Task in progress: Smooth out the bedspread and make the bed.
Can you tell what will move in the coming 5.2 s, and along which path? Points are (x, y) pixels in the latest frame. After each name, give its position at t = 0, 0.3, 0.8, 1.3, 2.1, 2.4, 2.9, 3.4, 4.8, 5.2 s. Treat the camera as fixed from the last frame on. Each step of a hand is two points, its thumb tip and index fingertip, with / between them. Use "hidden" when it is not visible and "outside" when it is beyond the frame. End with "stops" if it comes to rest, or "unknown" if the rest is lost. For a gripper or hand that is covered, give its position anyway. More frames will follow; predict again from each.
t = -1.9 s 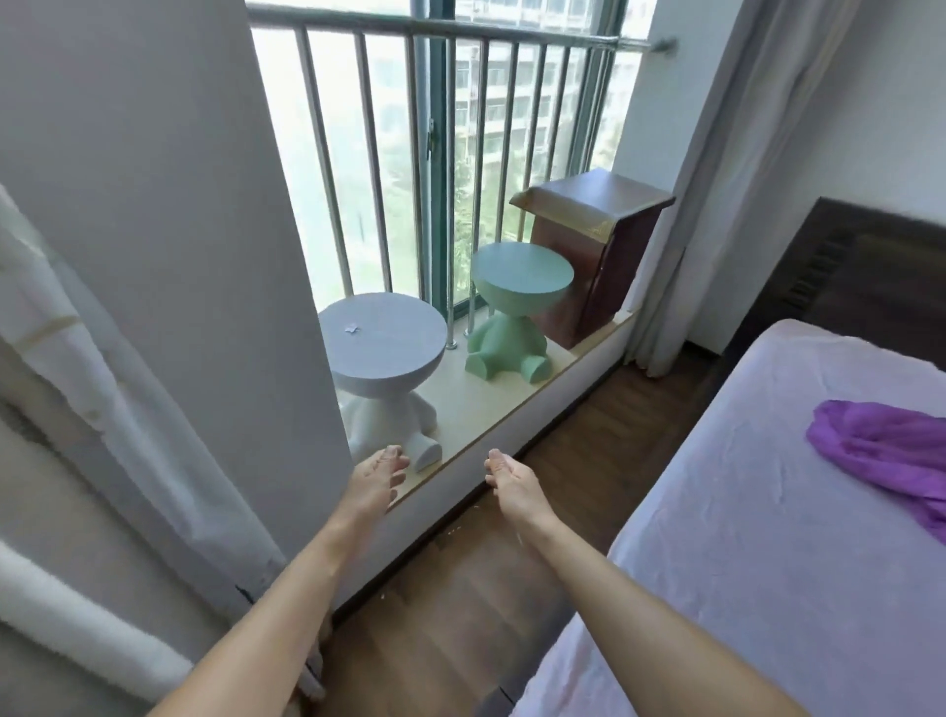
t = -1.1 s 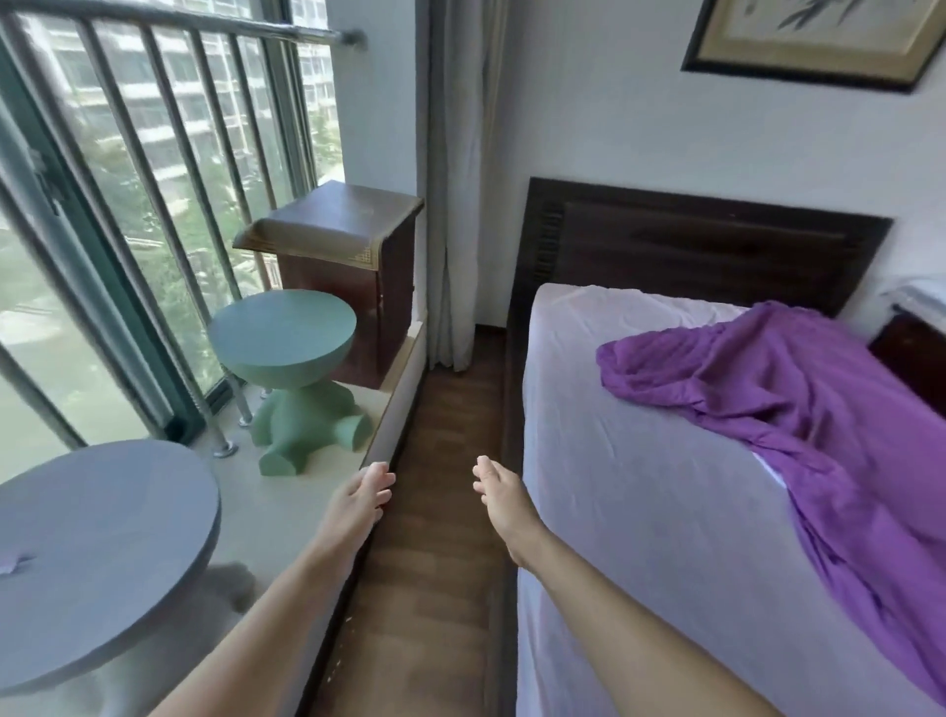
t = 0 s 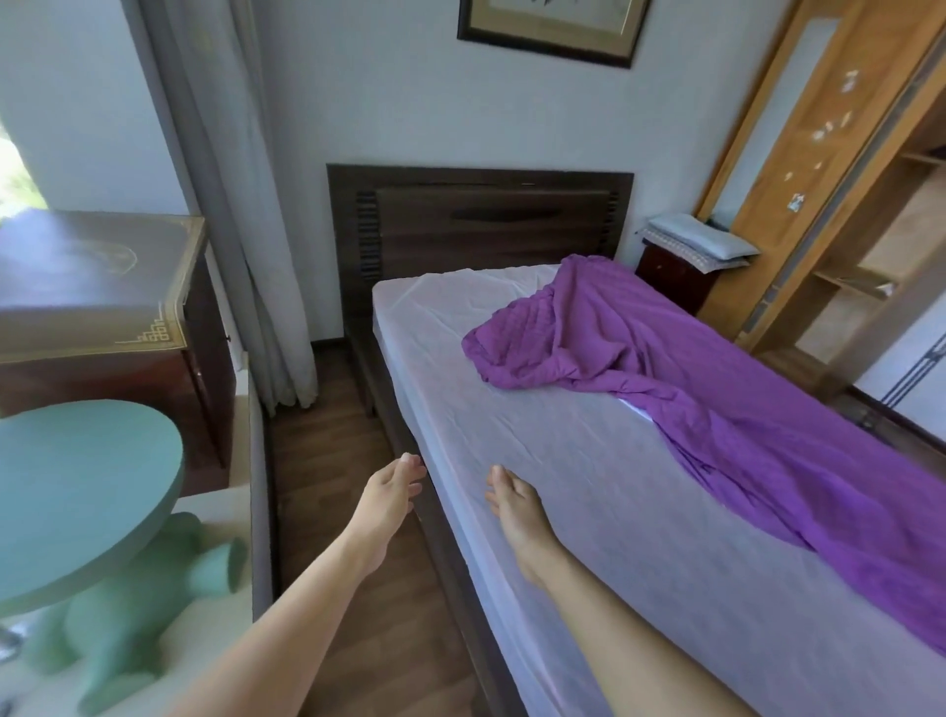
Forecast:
purple quilted bedspread: (704, 392) (704, 392) (704, 392) (704, 392) (704, 392) (704, 392) (704, 392) (556, 299) (497, 292) (485, 285)
left hand: (406, 453)/(419, 454) (406, 390)/(415, 396) (412, 309)/(418, 320) (418, 269)/(425, 282) (417, 262)/(423, 274) (431, 260)/(435, 270) (455, 275)/(458, 283) (474, 313)/(476, 317) (410, 283)/(417, 276) (393, 272)/(399, 266)
right hand: (495, 469)/(486, 471) (482, 406)/(478, 426) (474, 323)/(470, 332) (468, 288)/(459, 297) (459, 274)/(452, 281) (469, 273)/(465, 285) (488, 292)/(484, 303) (491, 315)/(501, 332) (431, 306)/(431, 316) (412, 308)/(417, 307)

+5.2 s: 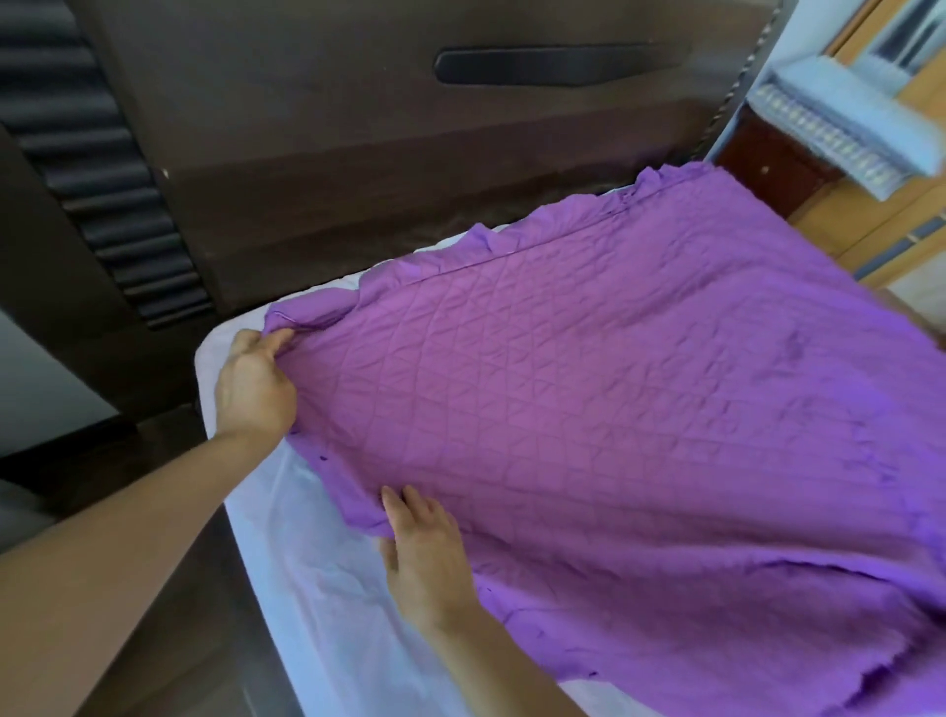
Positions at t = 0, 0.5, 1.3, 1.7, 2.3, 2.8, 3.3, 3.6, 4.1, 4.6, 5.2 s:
purple quilted bedspread: (662, 441) (632, 416) (602, 413) (592, 388) (614, 396) (627, 390) (623, 382) (589, 370) (540, 357) (467, 348) (402, 346)
left hand: (260, 367)/(280, 325) (231, 338)/(233, 290) (297, 390)/(301, 386) (373, 434)/(388, 420) (394, 439)/(391, 435) (413, 421)/(415, 408) (401, 389)/(400, 396) (323, 372)/(326, 374) (313, 391)/(328, 387) (175, 425)/(145, 414) (150, 459)/(138, 431)
right hand: (377, 545)/(387, 502) (410, 554)/(400, 544) (380, 596)/(384, 547) (388, 375)/(415, 369) (485, 445)/(491, 386) (475, 411)/(485, 413) (473, 384)/(484, 378) (417, 359)/(396, 320) (350, 329)/(340, 312) (273, 335)/(267, 319) (166, 371)/(150, 341)

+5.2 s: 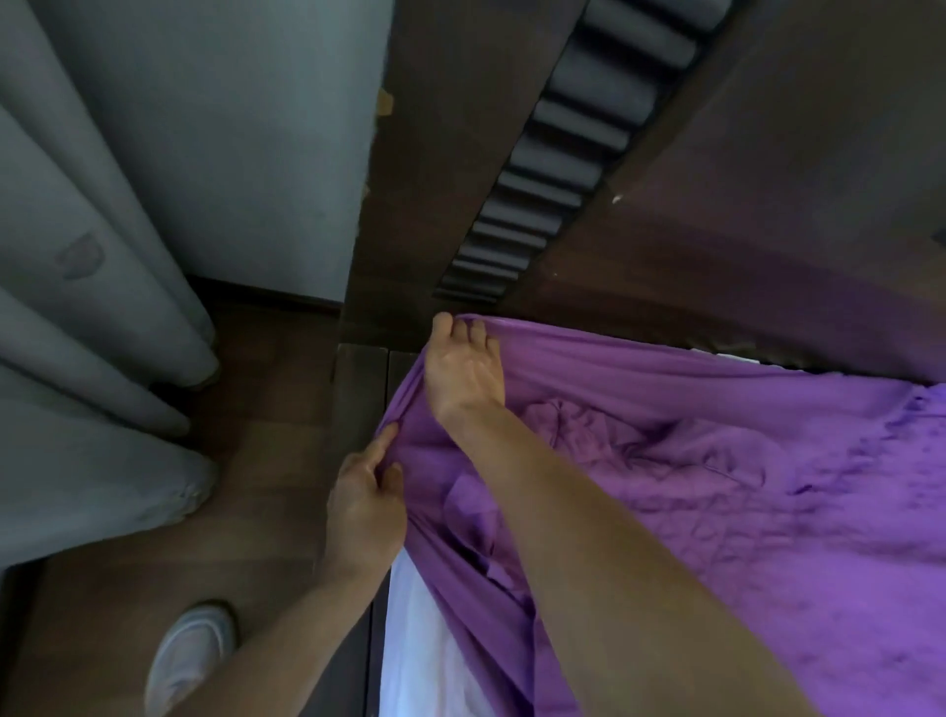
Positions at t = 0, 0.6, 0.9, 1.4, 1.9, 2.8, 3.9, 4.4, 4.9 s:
purple quilted bedspread: (717, 525) (649, 483) (634, 471) (620, 472) (624, 476) (681, 536) stops
left hand: (391, 454)/(391, 412) (387, 474)/(397, 454) (380, 483)/(377, 453) (310, 505)/(329, 471) (356, 520)/(368, 489) (490, 326)/(482, 329) (542, 408)/(560, 380) (675, 445)/(687, 413) (739, 410)/(762, 393)
right hand: (442, 362)/(442, 320) (378, 403)/(387, 388) (374, 406)/(383, 387) (366, 408)/(362, 388) (372, 425)/(375, 403) (533, 386)/(551, 348) (607, 448)/(633, 417) (698, 506)/(709, 476) (679, 509)/(696, 491)

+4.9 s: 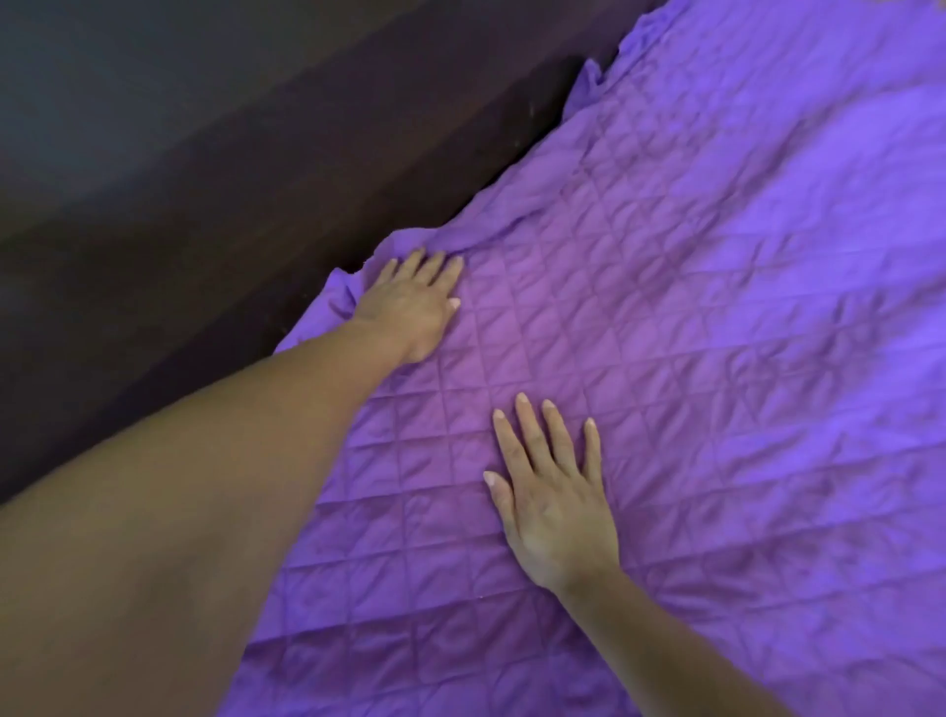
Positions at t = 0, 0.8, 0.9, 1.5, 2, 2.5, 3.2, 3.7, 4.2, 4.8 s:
purple quilted bedspread: (658, 384) (658, 384) (658, 384) (658, 384) (658, 384) (793, 528) (908, 645) (791, 530) (821, 568) outside
left hand: (452, 297)/(457, 253) (307, 513)/(301, 461) (327, 605)/(329, 533) outside outside outside outside outside outside unknown
right hand: (492, 471)/(503, 419) (500, 616)/(493, 532) (493, 693)/(486, 594) outside outside outside unknown

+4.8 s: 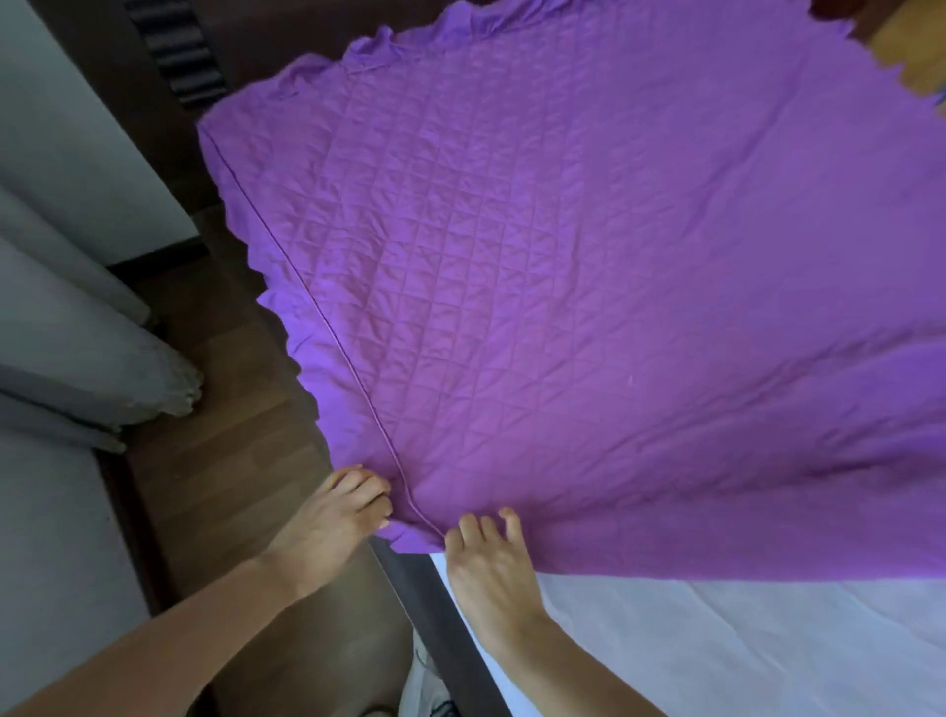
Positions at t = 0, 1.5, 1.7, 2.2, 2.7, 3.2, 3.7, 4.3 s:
purple quilted bedspread: (606, 296) (679, 292) (666, 296) (680, 309) (730, 384) (734, 385) (675, 338) (700, 351)
left hand: (387, 515)/(385, 517) (622, 414)/(608, 405) (653, 431)/(645, 416) (668, 498)/(677, 499) (696, 711)/outside (721, 654)/(691, 638) (650, 450)/(636, 442) (697, 627)/(708, 636)
right hand: (476, 559)/(469, 572) (793, 438)/(804, 418) (739, 444)/(744, 432) (756, 495)/(752, 478) outside (831, 699)/(837, 671) (758, 511)/(779, 508) (789, 634)/(787, 637)

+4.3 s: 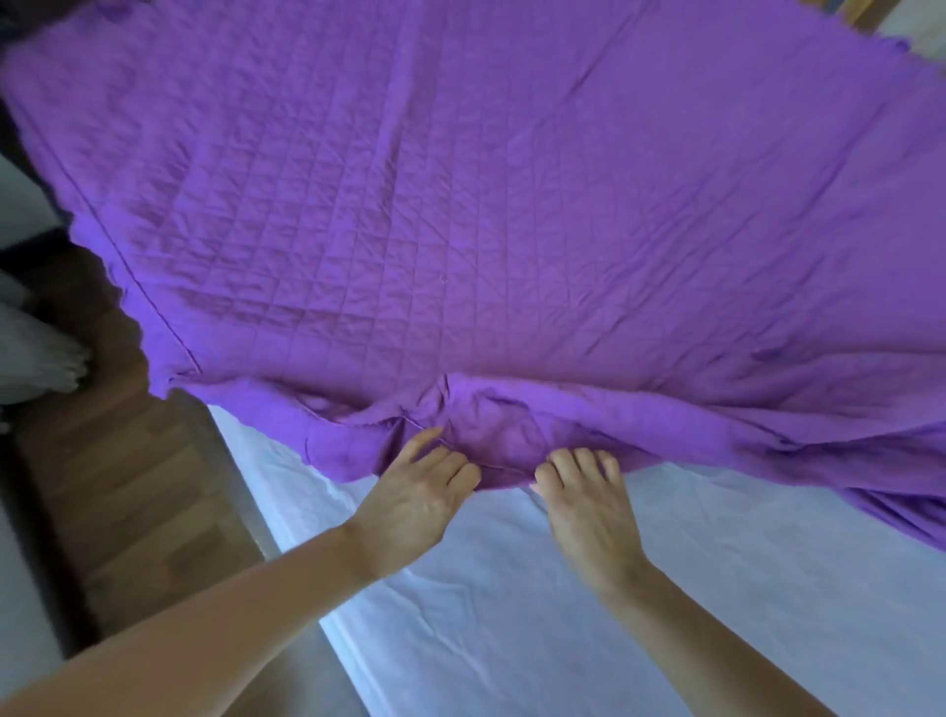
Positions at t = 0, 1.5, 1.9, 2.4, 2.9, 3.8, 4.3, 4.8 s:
purple quilted bedspread: (503, 237) (568, 442) (709, 532) (822, 570) (775, 515) (902, 636) outside outside
left hand: (448, 480)/(461, 488) outside/(381, 714) outside outside outside outside outside outside
right hand: (546, 478)/(547, 483) outside outside outside outside/(879, 653) outside outside outside

